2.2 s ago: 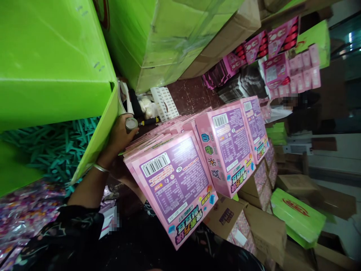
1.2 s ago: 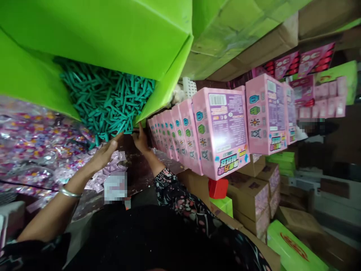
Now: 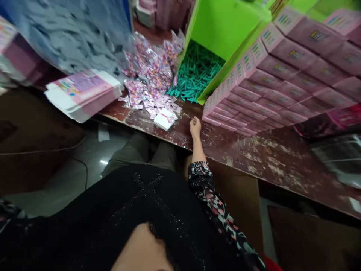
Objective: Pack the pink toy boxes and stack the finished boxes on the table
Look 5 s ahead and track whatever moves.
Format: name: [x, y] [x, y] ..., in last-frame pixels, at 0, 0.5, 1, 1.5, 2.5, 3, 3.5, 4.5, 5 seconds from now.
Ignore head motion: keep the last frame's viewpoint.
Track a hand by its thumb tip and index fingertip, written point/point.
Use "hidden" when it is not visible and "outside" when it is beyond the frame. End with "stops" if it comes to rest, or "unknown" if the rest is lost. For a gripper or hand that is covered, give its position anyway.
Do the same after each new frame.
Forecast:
pink toy box: [82, 87] [82, 87] [82, 87] [82, 87] [96, 107] [106, 121] [122, 123] [131, 131] [129, 132]
right hand: [188, 119]/[189, 115] [175, 118]/[175, 113] [162, 135]/[172, 113] [170, 134]/[178, 116] [188, 111]/[199, 99] [128, 112]/[131, 108] [133, 133]/[131, 130] [139, 112]/[141, 121] [136, 117]/[145, 121]

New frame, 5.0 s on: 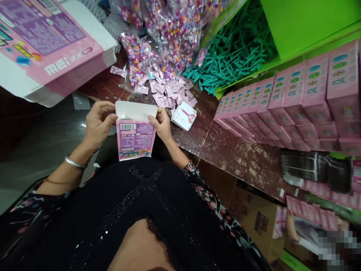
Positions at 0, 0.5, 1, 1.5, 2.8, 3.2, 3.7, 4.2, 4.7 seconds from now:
pink toy box: [136, 135] [134, 134] [135, 140] [135, 140] [125, 140] [128, 136] [128, 134] stops
left hand: [120, 116]/[109, 109] [123, 114]/[112, 115] [131, 121]/[129, 118] [128, 127]/[131, 119] [126, 132]/[122, 127] [127, 128]/[123, 124] [128, 128]/[125, 123] [129, 126]/[123, 121] [131, 126]/[126, 122]
right hand: [147, 115]/[154, 115] [144, 115]/[150, 119] [139, 125]/[136, 121] [142, 123]/[133, 118] [175, 128]/[182, 119] [180, 129]/[184, 121] [184, 127]/[185, 121] [173, 157]/[175, 154] [180, 124]/[174, 120]

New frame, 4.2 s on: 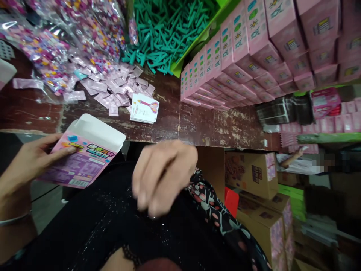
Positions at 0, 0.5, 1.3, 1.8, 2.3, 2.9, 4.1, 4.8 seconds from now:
pink toy box: [83, 154] [84, 155] [85, 150] [89, 150] [70, 157] [48, 154] [69, 140] [64, 143]
white instruction card: hidden [145, 106] [143, 105] [123, 112] hidden hidden hidden hidden
small pink sachet: hidden hidden hidden hidden hidden [138, 57] [69, 105] hidden
left hand: [77, 148]/[72, 144] [77, 148]/[75, 144] [76, 141]/[77, 136] [80, 143]/[82, 136] [58, 148]/[64, 142] [31, 142]/[36, 144] [50, 125]/[58, 123] [42, 128]/[57, 129]
right hand: [135, 165]/[140, 159] [145, 120]/[138, 118] [140, 114]/[148, 117] [126, 106]/[123, 97] [111, 105]/[107, 109] [134, 61]/[132, 59] [55, 103]/[74, 98] unknown

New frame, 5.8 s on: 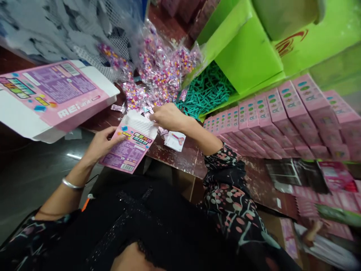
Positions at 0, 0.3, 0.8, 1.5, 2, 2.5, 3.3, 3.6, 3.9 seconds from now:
pink toy box: [129, 147] [131, 147] [119, 143] [136, 146] [145, 142] [136, 151] [148, 161] [150, 165] [152, 169]
bag of colorful beads: hidden hidden [144, 83] [163, 114] [163, 139] [181, 148] hidden hidden hidden
left hand: [129, 135]/[125, 134] [131, 137]/[125, 136] [115, 135]/[110, 134] [132, 140]/[126, 136] [142, 156]/[127, 140] [137, 150]/[113, 142] [144, 147]/[139, 136] [144, 144]/[132, 140] [149, 153]/[143, 146]
right hand: [155, 123]/[153, 124] [147, 100]/[136, 92] [142, 89]/[142, 84] [171, 120]/[173, 114] [172, 141]/[174, 144] [192, 153]/[190, 153] [160, 148]/[157, 138] [166, 149]/[166, 147] [161, 158]/[160, 152]

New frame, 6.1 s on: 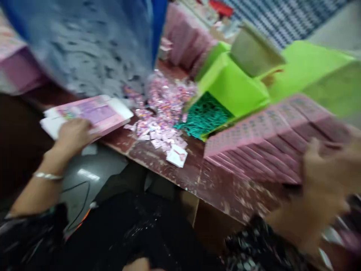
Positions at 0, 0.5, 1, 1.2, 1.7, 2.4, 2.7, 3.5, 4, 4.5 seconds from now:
pink toy box: hidden [49, 49] [101, 167] [119, 181] [114, 168] [127, 175] [127, 180] [133, 178] [131, 181] [126, 153]

